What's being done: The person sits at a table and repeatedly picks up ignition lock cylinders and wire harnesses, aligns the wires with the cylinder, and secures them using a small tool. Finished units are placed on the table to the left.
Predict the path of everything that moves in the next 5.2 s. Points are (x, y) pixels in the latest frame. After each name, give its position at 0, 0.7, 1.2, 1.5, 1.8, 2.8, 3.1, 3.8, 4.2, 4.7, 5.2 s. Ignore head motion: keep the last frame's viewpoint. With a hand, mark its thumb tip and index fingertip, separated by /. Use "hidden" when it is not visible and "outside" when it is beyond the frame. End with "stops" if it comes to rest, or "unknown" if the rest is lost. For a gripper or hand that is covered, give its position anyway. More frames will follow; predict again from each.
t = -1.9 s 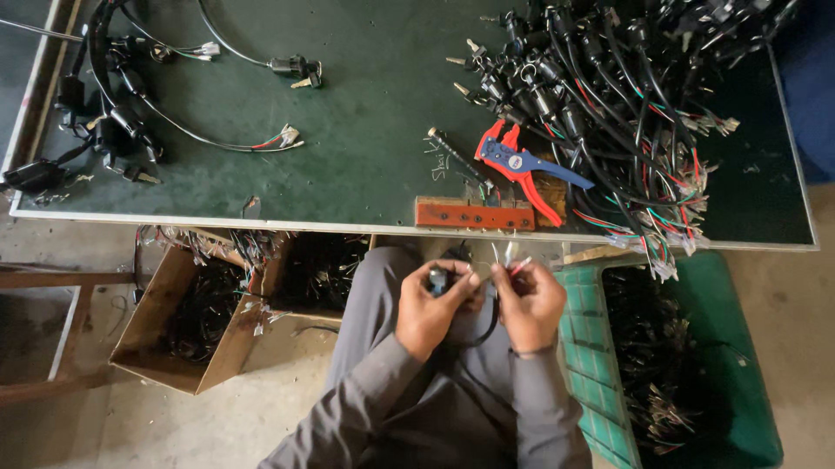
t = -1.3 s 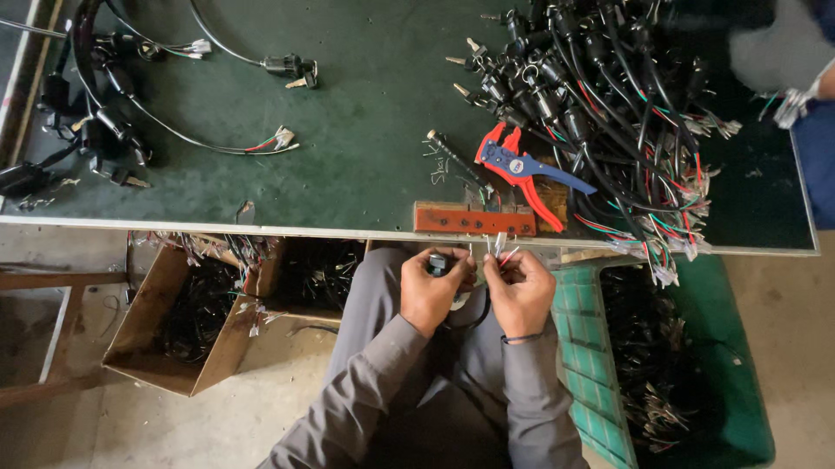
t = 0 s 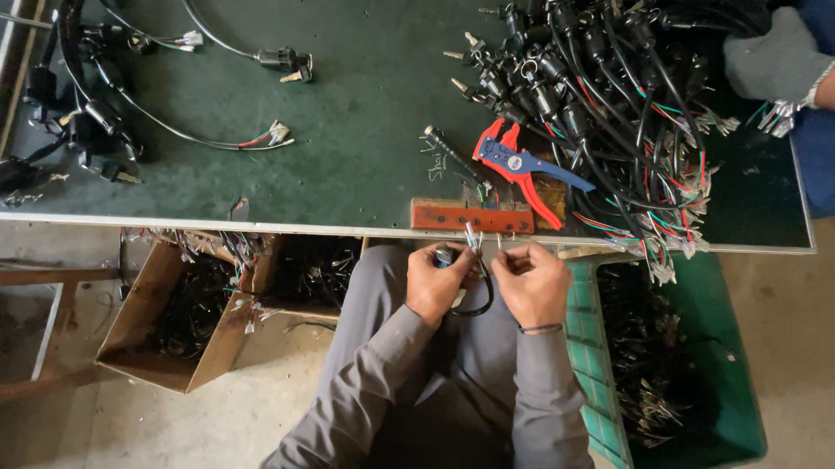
black ignition lock with wire harness: (445, 257) (447, 253) (446, 252) (444, 252) (438, 256) (476, 345) (475, 349) (449, 331) (469, 333) (469, 345) (472, 350)
black-headed keys on a ring: hidden hidden hidden hidden hidden (503, 349) (498, 359) (584, 350) (539, 346) (527, 375) (532, 382)
left hand: (473, 250)/(474, 256) (473, 248)/(474, 253) (475, 245)/(476, 252) (472, 244)/(471, 253) (467, 242)/(466, 246) (470, 361)/(491, 341) (466, 365)/(480, 349) (452, 355)/(469, 325) (468, 347)/(481, 318) (469, 360)/(496, 336) (474, 365)/(502, 344)
right hand: (500, 255)/(507, 258) (477, 240)/(492, 232) (519, 246)/(524, 245) (496, 262)/(492, 260) (479, 255)/(476, 253) (497, 361)/(497, 342) (492, 364)/(495, 352) (585, 357)/(594, 346) (530, 355)/(557, 366) (521, 393)/(534, 396) (527, 398)/(541, 403)

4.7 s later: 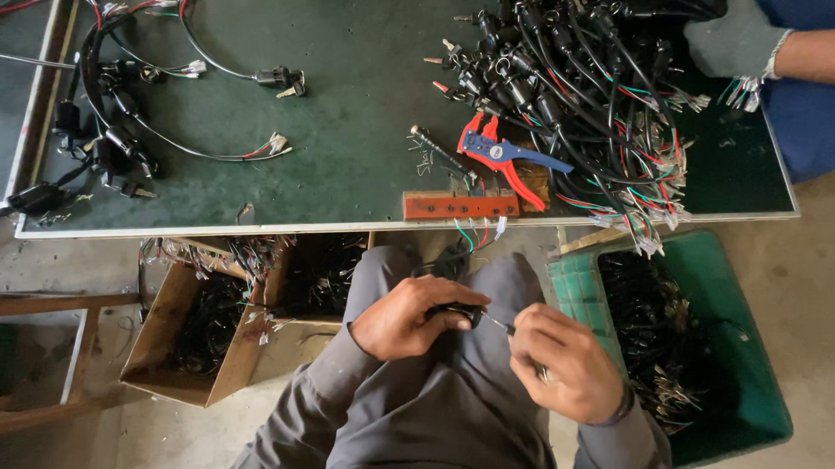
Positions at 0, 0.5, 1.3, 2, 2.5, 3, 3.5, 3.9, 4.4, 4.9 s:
black ignition lock with wire harness: (462, 313) (465, 317) (465, 328) (464, 338) (420, 330) hidden hidden hidden hidden hidden
black ignition lock with wire harness: (274, 78) (274, 78) (274, 78) (274, 78) (274, 78) (274, 78) (274, 78) (274, 78) (273, 72) (428, 328)
black-headed keys on a ring: (517, 336) (522, 342) (498, 340) (482, 343) hidden hidden hidden hidden hidden hidden
black-headed keys on a ring: (298, 85) (298, 85) (298, 85) (298, 85) (298, 85) (298, 85) (298, 85) (298, 85) (323, 152) (352, 228)
left hand: (463, 327)/(486, 302) (468, 331)/(491, 309) (474, 346)/(497, 313) (466, 342)/(468, 314) (464, 337)/(459, 327) (393, 341)/(399, 346) (355, 331)/(371, 340) (238, 163)/(243, 139) (294, 72)/(269, 69) (422, 317)/(431, 320)
right hand: (513, 355)/(524, 352) (519, 359)/(531, 359) (500, 343)/(502, 327) (478, 350)/(479, 346) (461, 342)/(466, 338) (523, 326)/(519, 313) (553, 190)/(560, 157) (504, 307)/(500, 295) (443, 370)/(437, 363) (524, 330)/(521, 290)

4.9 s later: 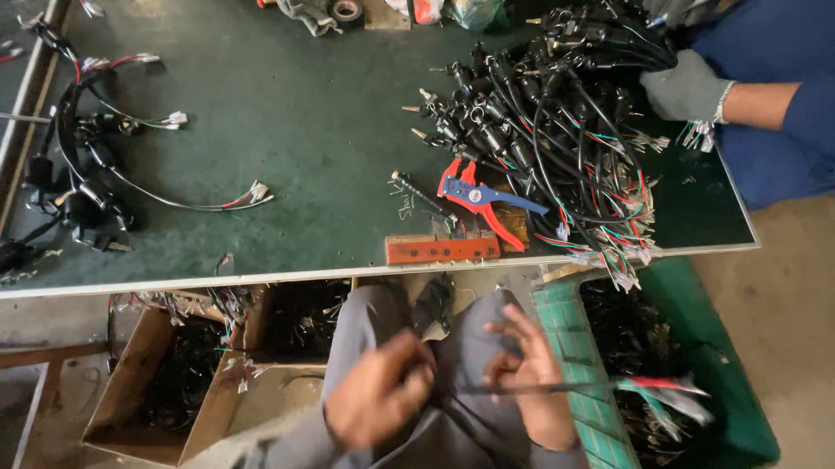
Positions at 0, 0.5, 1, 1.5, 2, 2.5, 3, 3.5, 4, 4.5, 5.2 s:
black ignition lock with wire harness: (415, 378) (373, 375) (409, 357) (412, 361) (408, 307) (410, 282) (410, 277) (414, 280) stops
black-headed keys on a ring: (333, 288) (371, 370) hidden hidden hidden hidden hidden hidden hidden hidden hidden
left hand: (408, 358)/(417, 360) (409, 361)/(399, 361) (448, 351)/(443, 349) (449, 356)/(448, 348) (446, 300)/(443, 305) (445, 278)/(444, 283) (443, 274)/(444, 277) (450, 272)/(452, 282) stops
right hand: (510, 365)/(505, 325) (525, 352)/(497, 354) (482, 360)/(469, 352) (466, 371)/(462, 361) (476, 297)/(479, 293) (463, 277)/(472, 272) (463, 275)/(471, 271) (469, 267)/(473, 262) (470, 273)/(476, 274) (467, 263)/(473, 267) (487, 268)/(492, 269)

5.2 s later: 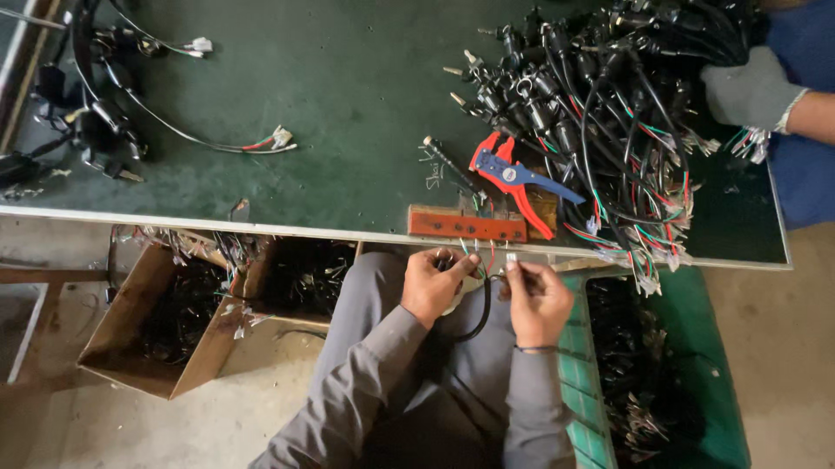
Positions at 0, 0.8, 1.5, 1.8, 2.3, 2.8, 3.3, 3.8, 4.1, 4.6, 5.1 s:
black ignition lock with wire harness: (444, 262) (442, 259) (454, 303) (500, 382) (470, 365) (454, 379) (462, 390) (463, 355) (468, 366) (482, 382) (513, 418)
black-headed keys on a ring: hidden hidden hidden hidden (493, 367) (470, 380) (488, 399) (532, 380) (537, 383) (508, 375) hidden
left hand: (475, 256)/(474, 271) (470, 255)/(465, 256) (484, 306)/(479, 281) (499, 422)/(526, 382) (474, 389)/(484, 361) (449, 384)/(466, 374) (441, 399)/(461, 384) (461, 371)/(478, 337) (464, 381)/(485, 348) (464, 401)/(506, 369) (524, 453)/(521, 383)
right hand: (513, 258)/(517, 259) (484, 262)/(478, 266) (476, 262)/(470, 265) (482, 264)/(464, 271) (485, 375)/(482, 363) (465, 384)/(457, 380) (487, 413)/(491, 394) (509, 376)/(513, 371) (511, 375)/(518, 375) (506, 365)/(508, 365) (504, 392)/(489, 374)

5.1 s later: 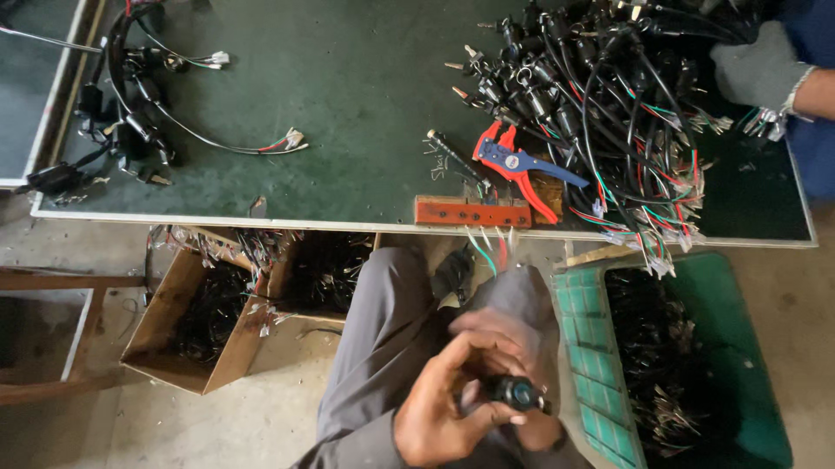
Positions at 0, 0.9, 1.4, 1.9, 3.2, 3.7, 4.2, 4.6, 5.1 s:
black and silver ignition lock with wire harness: (146, 133) (146, 133) (138, 128) (307, 223) (433, 344) (429, 335) (431, 339) (438, 333) (441, 268)
black ignition lock with brass keys and harness: (128, 143) (128, 143) (119, 146) (109, 149) (148, 161) stops
left hand: (516, 415)/(511, 347) (301, 275)/(320, 266) (165, 142)/(119, 130) (319, 238)/(322, 229) (466, 343)/(470, 332) (468, 336)/(464, 330) (470, 342)/(465, 340) (476, 340)/(470, 339) (478, 262)/(477, 260)
right hand: (510, 374)/(495, 358) (562, 261)/(551, 255) (477, 359)/(469, 352) (480, 345)/(476, 326) (482, 353)/(476, 337) (482, 355)/(478, 345) (477, 357)/(475, 350) (484, 337)/(482, 338) (499, 262)/(505, 265)

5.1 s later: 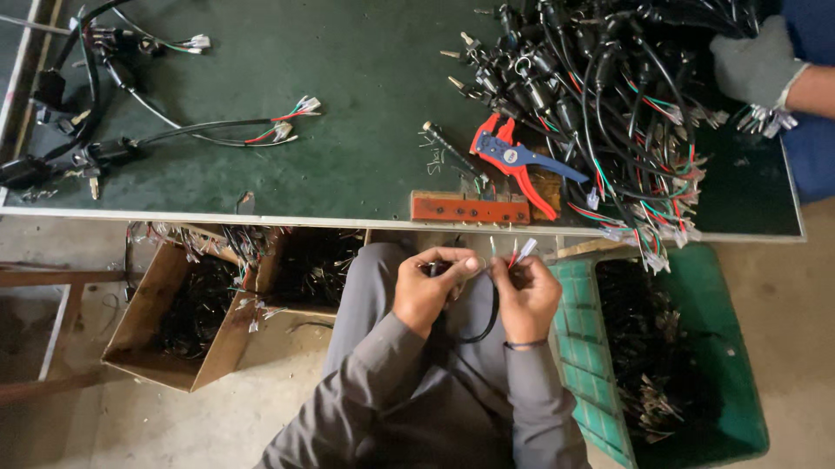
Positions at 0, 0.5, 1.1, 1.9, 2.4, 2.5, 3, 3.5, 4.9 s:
black and silver ignition lock with wire harness: (434, 270) (433, 251) (431, 250) (434, 250) (445, 249) (446, 247) (445, 248) (442, 249) (460, 288)
left hand: (472, 264)/(472, 261) (466, 243)/(467, 245) (463, 240)/(464, 245) (465, 238)/(465, 242) (479, 243)/(475, 257) (480, 240)/(477, 253) (478, 237)/(475, 249) (477, 236)/(474, 250) (484, 297)/(481, 263)
right hand: (494, 262)/(500, 266) (486, 244)/(493, 250) (496, 239)/(506, 235) (501, 232)/(510, 230) (504, 236)/(511, 241) (505, 238)/(511, 244) (499, 230)/(506, 234) (506, 231)/(501, 242) (486, 245)/(479, 250)

